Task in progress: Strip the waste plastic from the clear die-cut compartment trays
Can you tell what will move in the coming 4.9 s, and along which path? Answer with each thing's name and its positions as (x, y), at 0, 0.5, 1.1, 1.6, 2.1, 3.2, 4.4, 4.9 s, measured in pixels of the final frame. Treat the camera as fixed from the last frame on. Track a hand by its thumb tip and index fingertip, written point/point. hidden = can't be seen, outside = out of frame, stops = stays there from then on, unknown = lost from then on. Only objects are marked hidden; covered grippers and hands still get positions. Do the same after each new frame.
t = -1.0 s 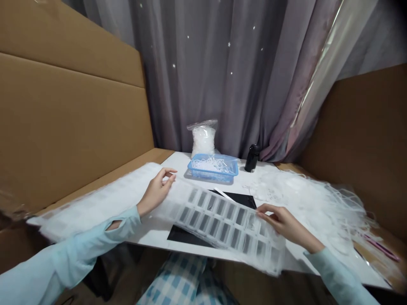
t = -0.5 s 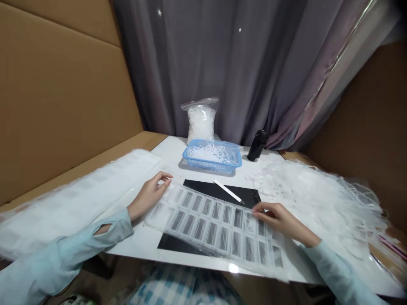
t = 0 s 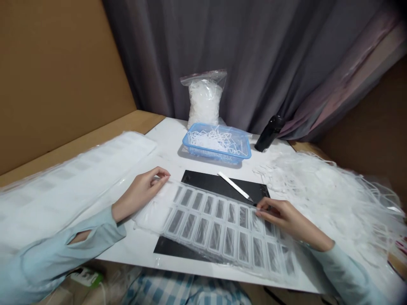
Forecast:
translucent white waste plastic lattice: (214, 219) (212, 219) (212, 219) (212, 216) (214, 216) (213, 214) (212, 215) (206, 227)
left hand: (170, 178)/(168, 179) (169, 178)/(170, 176) (170, 177)/(170, 177) (171, 179)/(170, 178) (169, 178)/(168, 175) (169, 189)/(170, 182) (163, 180)/(160, 173) unknown
right hand: (257, 212)/(257, 215) (268, 215)/(265, 217) (269, 213)/(265, 214) (275, 205)/(270, 206) (280, 212)/(279, 206) (275, 210)/(271, 205) (289, 217)/(287, 217) unknown

